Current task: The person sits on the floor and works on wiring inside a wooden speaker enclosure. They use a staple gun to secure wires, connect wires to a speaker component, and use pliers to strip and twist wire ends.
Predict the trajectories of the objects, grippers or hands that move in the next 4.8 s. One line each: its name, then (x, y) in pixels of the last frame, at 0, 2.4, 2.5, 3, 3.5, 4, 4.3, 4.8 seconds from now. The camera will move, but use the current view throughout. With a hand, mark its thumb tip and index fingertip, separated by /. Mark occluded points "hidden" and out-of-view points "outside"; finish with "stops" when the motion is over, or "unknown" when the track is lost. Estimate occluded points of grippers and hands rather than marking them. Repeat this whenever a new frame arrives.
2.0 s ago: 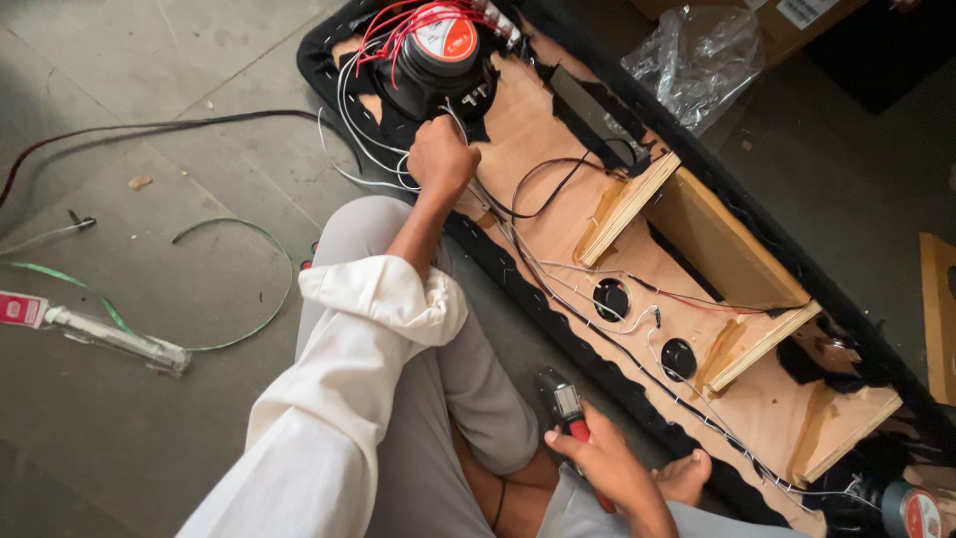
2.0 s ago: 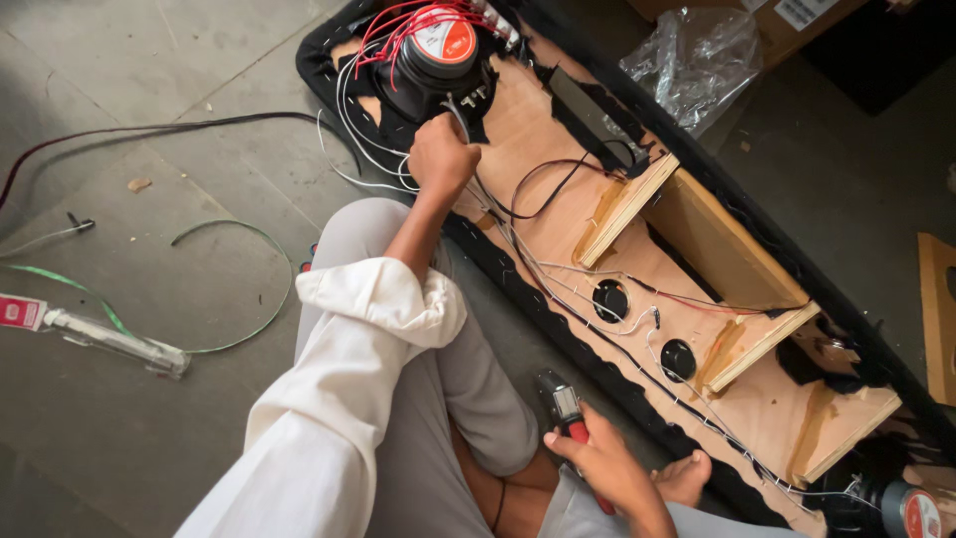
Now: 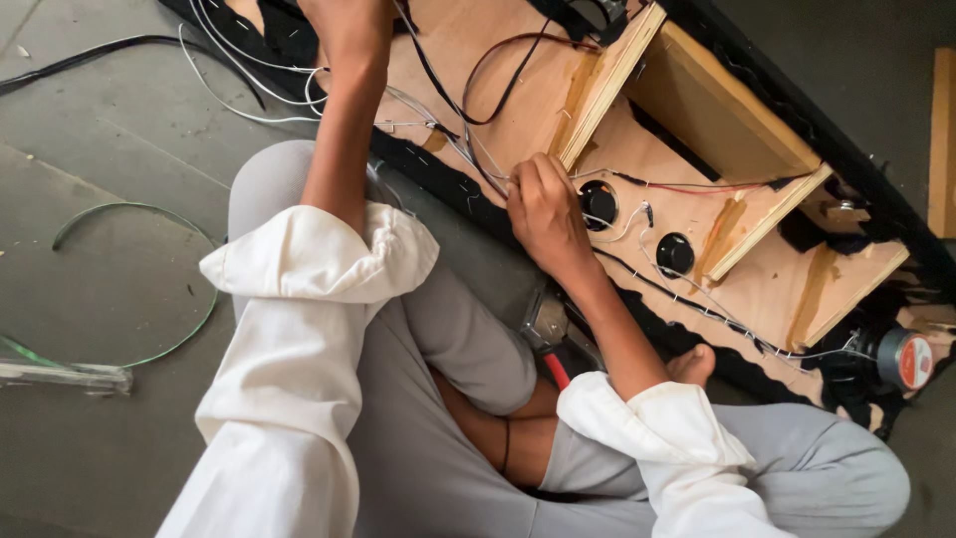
long white and dark speaker wires: (445, 97) (444, 105) (443, 102) (433, 94) (431, 94) (430, 78) (422, 71) (417, 70)
short thin white wire: (612, 235) (612, 235) (612, 235) (612, 235) (594, 225) (598, 222) (600, 225) (603, 231)
right hand: (511, 185)/(517, 182) (505, 183)/(509, 179) (505, 184)/(509, 181) (595, 192)/(602, 189) (599, 228)/(615, 223) (600, 217)/(611, 216) (497, 53)/(497, 39) outside

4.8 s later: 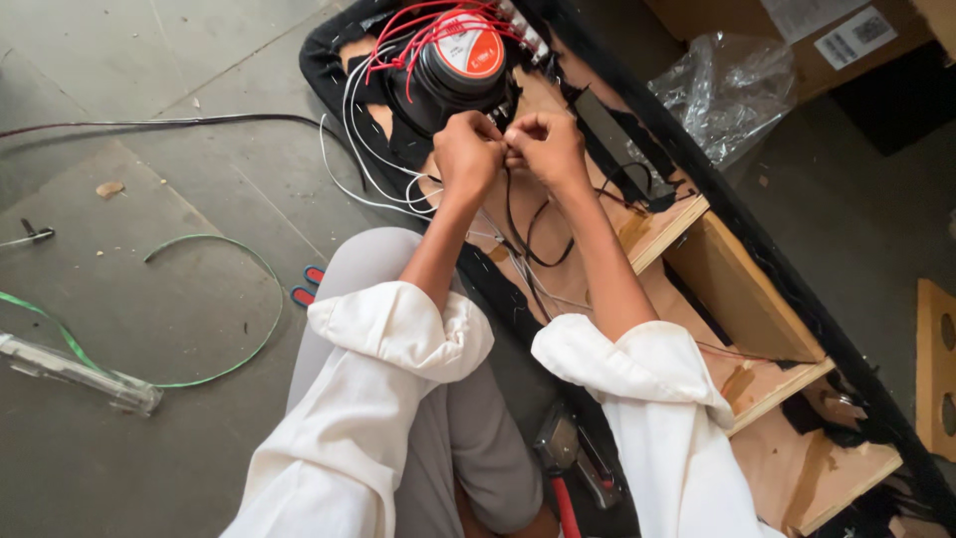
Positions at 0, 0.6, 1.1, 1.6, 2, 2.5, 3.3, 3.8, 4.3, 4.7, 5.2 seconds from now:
staple gun with red handle: (571, 466) (571, 466) (571, 466) (571, 466) (571, 466) (571, 466) (571, 466) (571, 466) (596, 468) (609, 355) (589, 262)
long white and dark speaker wires: (508, 202) (503, 171) (501, 171) (491, 178) (492, 182) (498, 181) (512, 229) (517, 223) (523, 229) stops
left hand: (497, 139)/(493, 135) (503, 139)/(491, 136) (501, 143)/(491, 138) (491, 153)/(484, 148) (490, 165)/(483, 153) (499, 135)/(493, 143) (492, 183)/(494, 154) (499, 168)/(499, 154) (511, 170)/(507, 161) (508, 175)/(503, 163) (507, 198)/(497, 136)
right hand: (512, 135)/(514, 132) (501, 173)/(500, 157) (499, 194)/(503, 185) (497, 192)/(494, 181) (497, 195)/(495, 187) (490, 198)/(495, 188) (577, 363)/(588, 336) (556, 537)/(597, 449) (596, 512)/(615, 457) (620, 412)/(617, 355) (594, 299)/(593, 277)

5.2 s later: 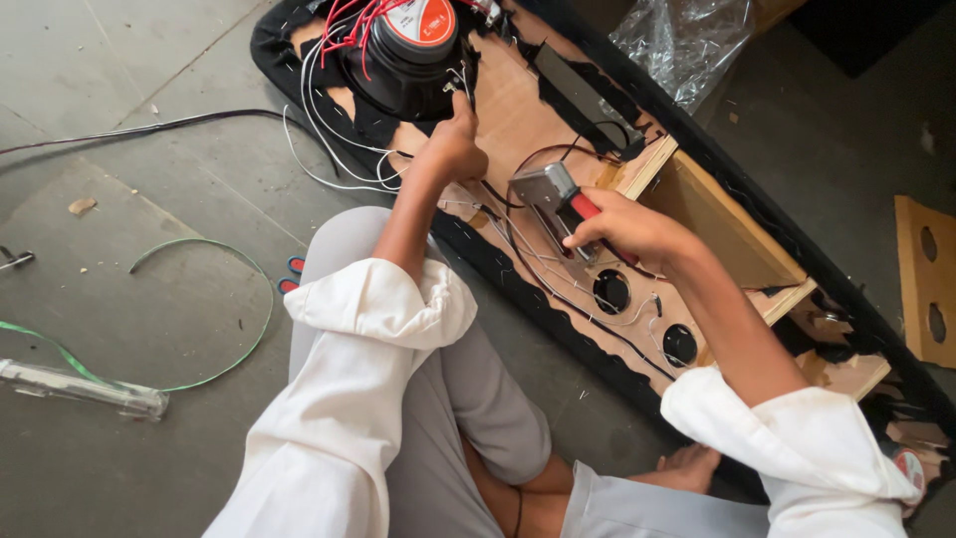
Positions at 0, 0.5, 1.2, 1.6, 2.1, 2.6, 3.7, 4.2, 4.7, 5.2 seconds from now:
staple gun with red handle: (562, 209) (542, 187) (535, 194) (526, 199) (646, 241) (564, 455) (573, 439) stops
long white and dark speaker wires: (491, 194) (483, 184) (469, 180) (465, 177) (465, 185) (520, 164) (532, 193) stops
short thin white wire: (627, 320) (627, 320) (627, 320) (627, 320) (627, 320) (627, 320) (629, 315) (642, 318) (635, 282) (639, 277)
left hand: (475, 160)/(457, 100) (469, 141)/(467, 121) (471, 103)/(456, 119) (449, 57)/(460, 90) (469, 105)/(466, 117) (503, 80)/(496, 79) (493, 113)/(501, 100) (617, 303)/(620, 299) (631, 289)/(628, 280) (636, 279)/(637, 271)
right hand: (570, 242)/(566, 223) (549, 213)/(546, 199) (537, 214)/(534, 205) (522, 225)/(524, 210) (624, 279)/(658, 230) (557, 491)/(585, 424) (633, 318)/(643, 320) (648, 322)/(646, 318) (640, 288)/(651, 277) (633, 284)/(682, 269)

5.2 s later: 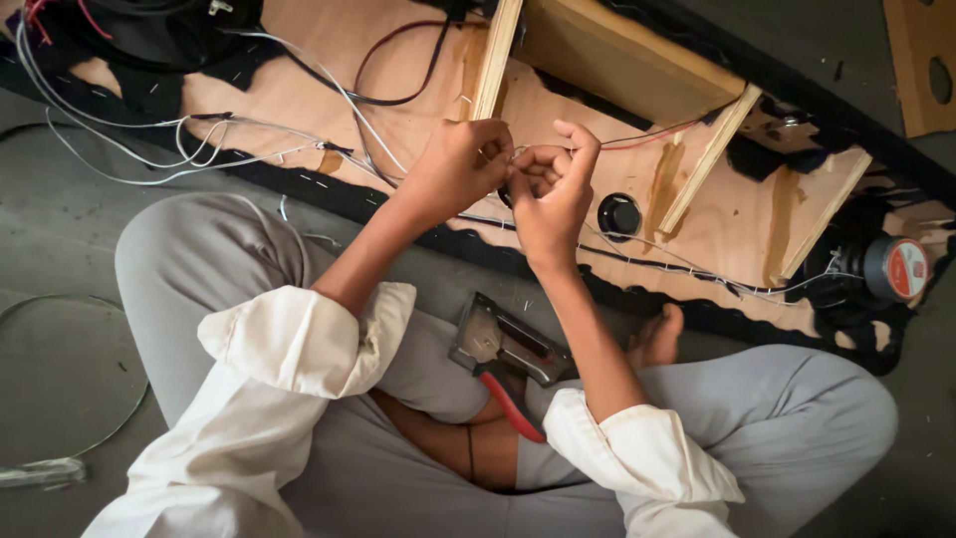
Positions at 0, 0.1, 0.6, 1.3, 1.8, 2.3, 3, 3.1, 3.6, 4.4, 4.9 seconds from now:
short thin white wire: (515, 155) (516, 157) (510, 157) (503, 158) (508, 163) (509, 160) (526, 217) (519, 212) (513, 183) (520, 178) (517, 169)
left hand: (507, 163)/(505, 152) (506, 163)/(504, 153) (505, 170)/(500, 160) (500, 160)/(501, 163) (499, 152)/(500, 168) (511, 168)/(501, 172) (504, 183)/(500, 180) (507, 190)/(505, 179) (510, 190)/(501, 182) (514, 208)/(511, 199) (506, 166)/(508, 165)
right hand: (511, 168)/(557, 128) (509, 168)/(557, 126) (507, 167)/(553, 118) (506, 169)/(534, 114) (517, 169)/(535, 139) (515, 170)/(518, 163) (641, 153)/(635, 126) (573, 166)/(558, 146) (519, 193)/(517, 187) (528, 211)/(531, 206) (551, 203)/(556, 201)

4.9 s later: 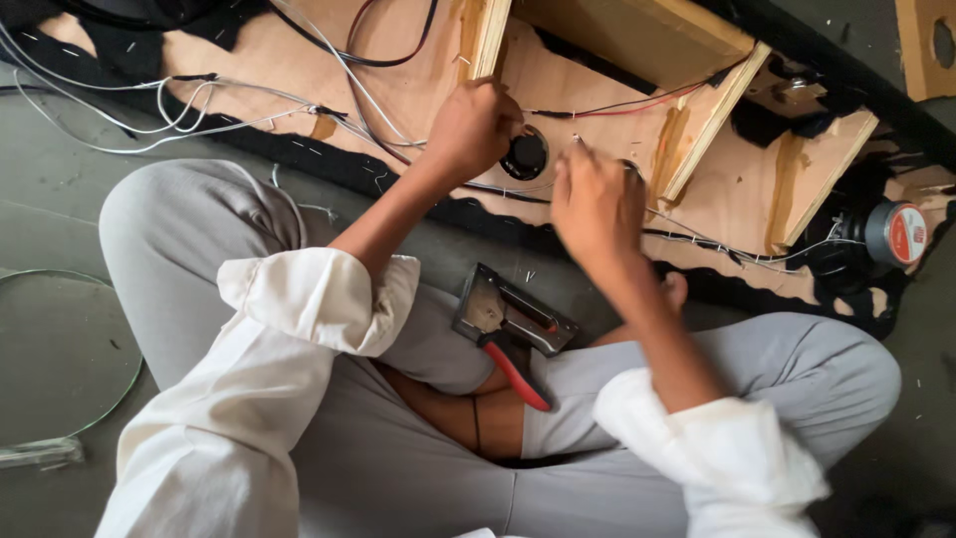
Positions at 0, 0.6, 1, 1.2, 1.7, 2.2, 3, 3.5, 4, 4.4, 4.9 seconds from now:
short thin white wire: (526, 129) (537, 133) (518, 161) (520, 159) (520, 161) (511, 152) (533, 127) (528, 126) stops
left hand: (515, 125)/(517, 123) (520, 127)/(521, 123) (512, 117)/(510, 109) (511, 125)/(515, 119) (510, 128)/(513, 123) (516, 103)/(507, 104) (513, 120)/(512, 115) (501, 133)/(499, 130) (502, 133)/(509, 124) (500, 137)/(509, 127) (497, 141)/(506, 130)
right hand: (561, 161)/(567, 159) (536, 143)/(541, 141) (520, 173)/(526, 174) (526, 173)/(527, 174) (525, 170)/(525, 170) (520, 170)/(521, 171) (552, 134)/(551, 116) (550, 131)/(547, 124) (546, 141)/(536, 133) stops

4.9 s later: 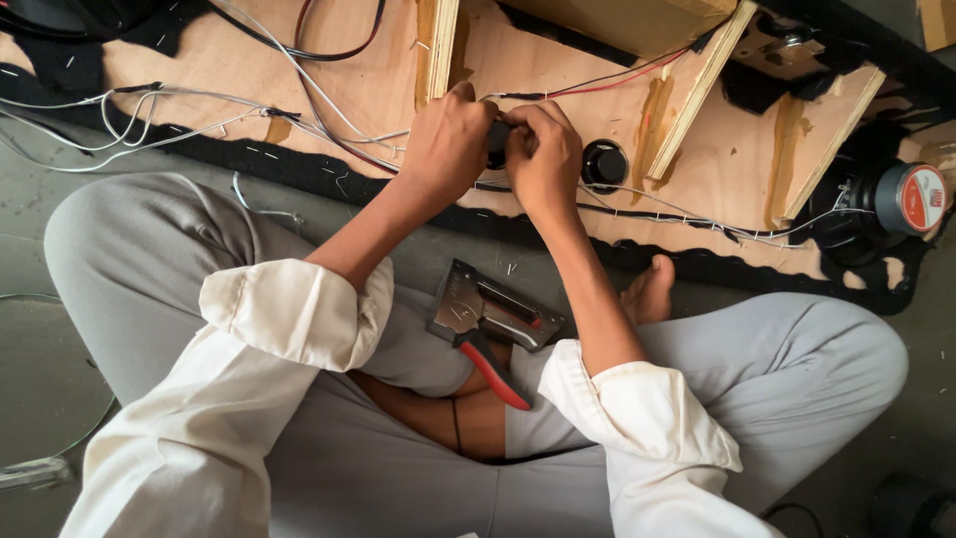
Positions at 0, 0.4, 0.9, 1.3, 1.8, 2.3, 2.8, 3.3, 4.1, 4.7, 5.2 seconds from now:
staple gun with red handle: (487, 320) (487, 320) (487, 320) (487, 320) (487, 320) (487, 320) (487, 320) (487, 320) (487, 320) (487, 320) (463, 304)
long white and dark speaker wires: (288, 57) (288, 57) (288, 57) (288, 57) (288, 57) (288, 57) (288, 57) (288, 57) (288, 57) (288, 57) (244, 8)
short thin white wire: (500, 120) (501, 119) (497, 120) (499, 121) (427, 132) (433, 127) (437, 126) (448, 125) (501, 109) (504, 147) (504, 147)
left hand: (474, 135)/(483, 123) (474, 135)/(485, 120) (479, 121)/(484, 93) (474, 115)/(481, 93) (378, 136)/(379, 127) (385, 138)/(383, 127) (412, 146)/(408, 126) (433, 150)/(429, 141) (471, 134)/(480, 127) (334, 18)/(334, 2) (159, 5)/(135, 3)
right hand: (521, 130)/(509, 118) (521, 128)/(509, 118) (523, 128)/(510, 121) (515, 127)/(511, 112) (459, 157)/(449, 119) (455, 151)/(452, 137) (466, 144)/(463, 141) (468, 138)/(468, 134) (531, 100)/(525, 92) (537, 86)/(533, 82) (441, 336)/(480, 291)

